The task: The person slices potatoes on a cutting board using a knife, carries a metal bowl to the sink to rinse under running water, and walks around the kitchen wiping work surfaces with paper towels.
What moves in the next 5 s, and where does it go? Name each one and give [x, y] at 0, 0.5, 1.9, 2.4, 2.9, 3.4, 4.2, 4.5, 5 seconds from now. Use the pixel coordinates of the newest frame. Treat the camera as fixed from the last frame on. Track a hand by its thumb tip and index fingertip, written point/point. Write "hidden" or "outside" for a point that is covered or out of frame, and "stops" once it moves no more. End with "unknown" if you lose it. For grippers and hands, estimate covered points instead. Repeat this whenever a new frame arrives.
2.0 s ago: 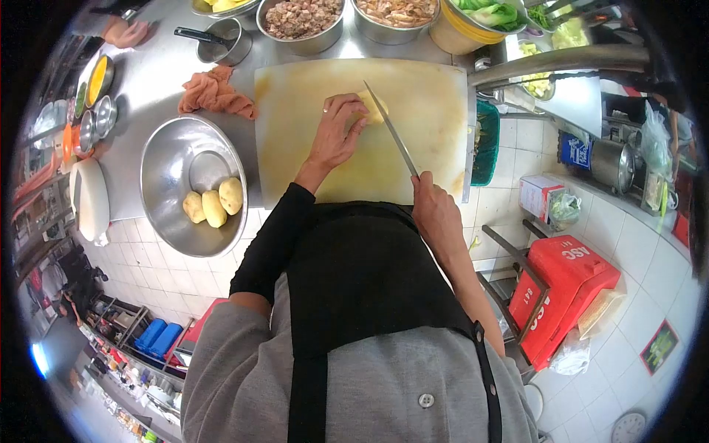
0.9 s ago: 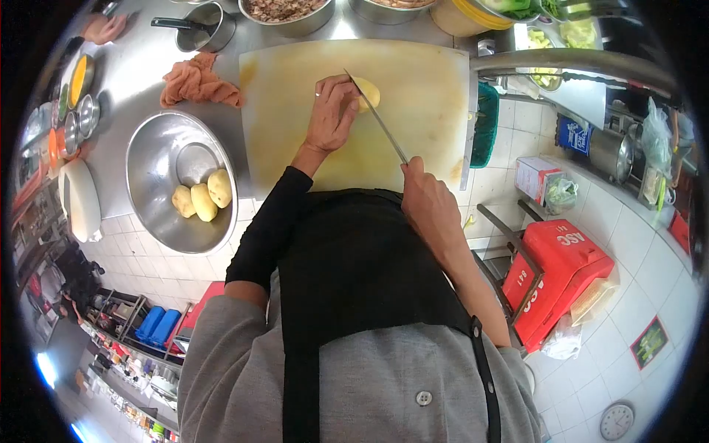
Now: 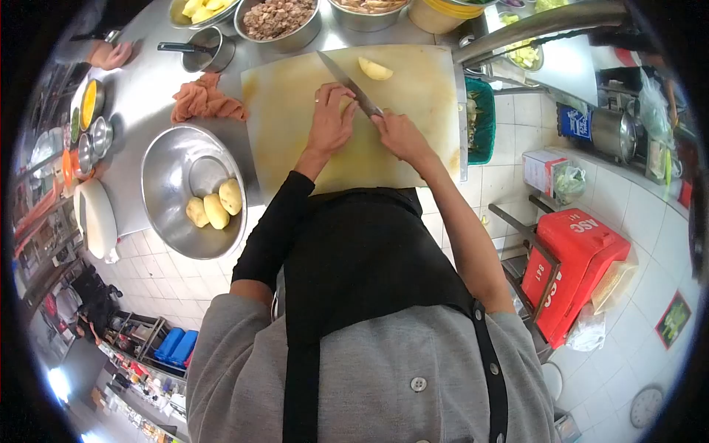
long kitchen knife: [357, 93] [379, 120] [378, 141] [368, 133] [403, 131] [388, 149] [376, 162] [364, 143] [445, 131]
peeled potato: [345, 106] [345, 118] [356, 120] [360, 121] [360, 122] [353, 134] [351, 135] [354, 131] [336, 101]
left hand: [355, 108]/[351, 92] [348, 128]/[354, 109] [350, 127]/[351, 120] [352, 120]/[362, 113] [336, 123]/[349, 93] [352, 149]/[344, 124] [346, 144]/[345, 136] [345, 146]/[343, 136] [339, 105]/[336, 87]
right hand: [378, 117]/[387, 120] [394, 152]/[405, 155] [400, 173]/[412, 178] [385, 157]/[391, 160] [422, 166]/[431, 173] [407, 178]/[417, 182] [399, 194]/[412, 198] [385, 167]/[395, 170] [438, 166]/[437, 175]

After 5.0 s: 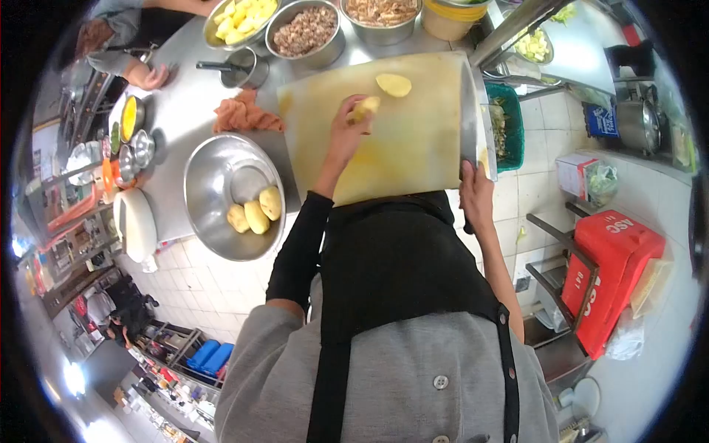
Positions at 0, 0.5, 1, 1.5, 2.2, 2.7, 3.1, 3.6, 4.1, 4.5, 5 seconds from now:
long kitchen knife: [469, 131] [463, 123] [444, 135] [434, 140] [429, 142] [414, 126] [418, 131] [450, 134] [441, 138] [444, 140] [435, 147]
peeled potato: [364, 109] [232, 26] hidden hidden hidden hidden hidden hidden hidden hidden hidden
peeled potato half: [393, 84] [393, 84] [396, 87] [400, 124] [404, 121] [404, 119] [408, 119] [411, 116] stops
left hand: [368, 112]/[364, 97] [225, 8]/[222, 6] [400, 102]/[407, 81] [398, 130]/[393, 104] [401, 122]/[399, 116] [395, 121]/[396, 117] [397, 124]/[415, 108] [408, 130]/[411, 104] [409, 128]/[404, 108] [407, 122]/[403, 117] [406, 117]/[405, 110]
right hand: [466, 165]/[466, 175] [463, 157]/[465, 167] [454, 162]/[461, 170] [447, 168]/[455, 173] [452, 172]/[464, 177] [432, 150]/[442, 152] [431, 150]/[442, 154] [458, 164]/[467, 171] [454, 171]/[464, 179] [457, 172]/[465, 178] [451, 179]/[462, 187]

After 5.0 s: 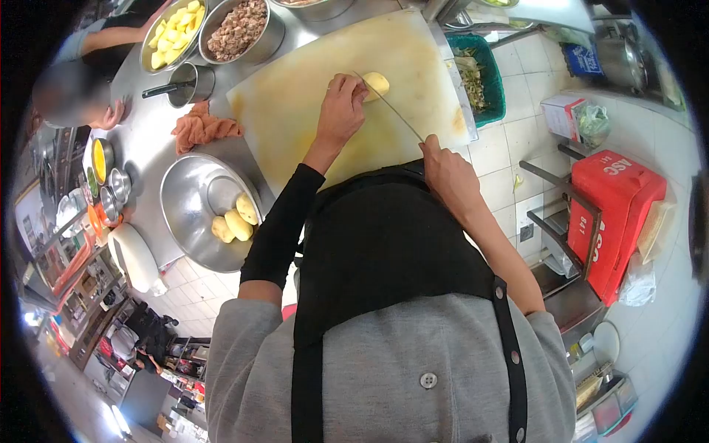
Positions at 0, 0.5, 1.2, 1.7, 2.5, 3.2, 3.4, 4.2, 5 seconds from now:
long kitchen knife: [399, 117] [389, 100] [445, 81] [443, 82] [436, 76] [425, 81] [424, 82] [425, 80] [402, 82]
peeled potato half: [371, 86] [373, 85] [378, 71] [348, 73] hidden hidden hidden hidden hidden
large peeled potato with blemishes: [222, 229] [222, 229] [222, 229] [222, 229] [222, 229] [216, 233] [214, 228] [331, 82] [357, 80]
left hand: [362, 92]/[360, 84] [363, 94]/[360, 86] [386, 86]/[385, 64] [356, 73]/[352, 58] [112, 55]/[105, 64] [221, 217]/[213, 221] [223, 214]/[206, 220] [343, 89]/[329, 63] [350, 84]/[358, 64]
right hand: [423, 149]/[437, 155] [412, 128]/[424, 131] [444, 109]/[443, 121] [441, 108]/[441, 122] [438, 108]/[441, 117] [429, 108]/[433, 122] [428, 107]/[433, 119] [428, 109]/[435, 115] [431, 141]/[431, 109]

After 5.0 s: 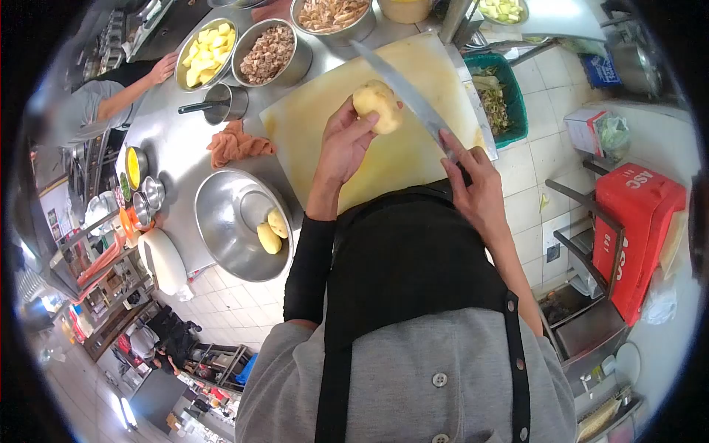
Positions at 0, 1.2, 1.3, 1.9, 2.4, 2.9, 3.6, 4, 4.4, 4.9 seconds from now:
long kitchen knife: [419, 107] [429, 106] [409, 109] [379, 136] [378, 137] [394, 114] [420, 110] [393, 114] [378, 138] [370, 138]
large peeled potato with blemishes: [377, 107] [364, 116] [370, 117] [379, 118] [381, 123] [368, 129] [381, 141] [360, 132] [367, 129] [365, 129]
left hand: [372, 111]/[379, 91] [356, 120]/[367, 98] [368, 126]/[373, 99] [384, 148]/[379, 119] [384, 157]/[381, 122] [384, 148]/[381, 114] [390, 165]/[397, 129] [384, 150]/[377, 118] [388, 157]/[381, 125] [389, 152]/[382, 121]
right hand: [447, 163]/[446, 132] [463, 168]/[461, 132] [454, 171]/[448, 136] [433, 177]/[414, 149] [438, 173]/[416, 146] [450, 167]/[434, 135] [473, 154]/[460, 126] [451, 171]/[438, 140] [442, 174]/[421, 146] [431, 187]/[414, 153]

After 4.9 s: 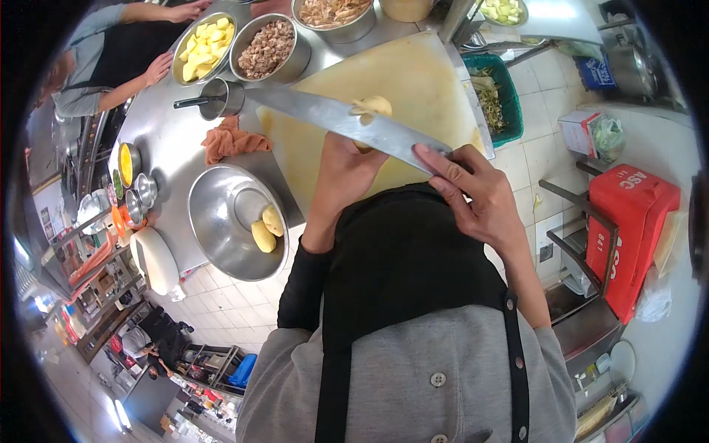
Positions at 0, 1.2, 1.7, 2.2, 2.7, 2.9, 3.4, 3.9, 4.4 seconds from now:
long kitchen knife: [374, 132] [458, 126] [465, 140] [483, 131] [401, 131] [387, 133] [446, 109] [437, 106] [485, 92]
large peeled potato with blemishes: [371, 121] [422, 143] [376, 121] [352, 127] [366, 132] [380, 121] [370, 134] [360, 126] [344, 120]
left hand: [391, 147]/[385, 116] [411, 157]/[451, 115] [379, 135]/[377, 97] [369, 146]/[350, 107] [380, 140]/[377, 115] [380, 143]/[378, 118] [371, 145]/[374, 117] [335, 114]/[370, 108] [325, 115]/[341, 94]
right hand: [435, 182]/[419, 147] [483, 166]/[501, 151] [485, 177]/[490, 174] [492, 164]/[492, 163] [445, 178]/[440, 148] [436, 177]/[425, 146] [481, 152]/[475, 129] [461, 152]/[460, 129] [489, 109]/[487, 103]

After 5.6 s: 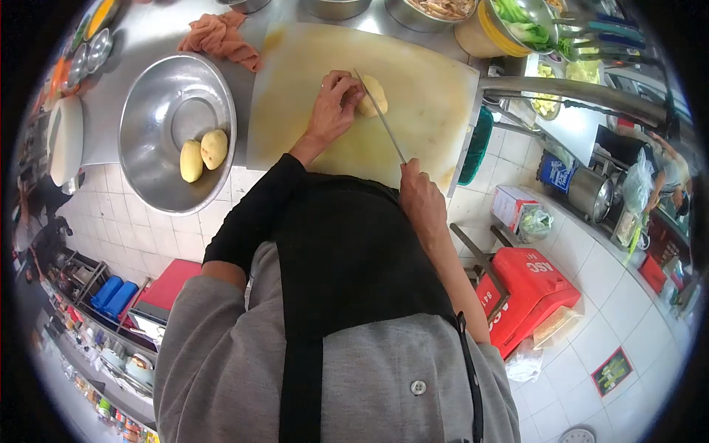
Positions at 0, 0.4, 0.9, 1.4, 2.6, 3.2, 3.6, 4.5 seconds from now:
long kitchen knife: [387, 127] [373, 109] [400, 106] [408, 115] [389, 124] [465, 150] [438, 148] [445, 145]
large peeled potato with blemishes: [369, 96] [369, 96] [371, 103] [377, 92] [380, 93] [340, 32] outside hidden
left hand: [359, 93]/[358, 86] [356, 91]/[355, 85] [366, 99]/[374, 87] [369, 103]/[373, 80] [363, 100]/[366, 92] [352, 36]/[346, 24] outside outside
right hand: [402, 170]/[412, 177] [381, 134]/[391, 140] [407, 138]/[413, 144] [411, 151]/[417, 159] [399, 165]/[407, 171] [450, 180]/[445, 186] [430, 179]/[428, 187] [435, 176]/[433, 185]

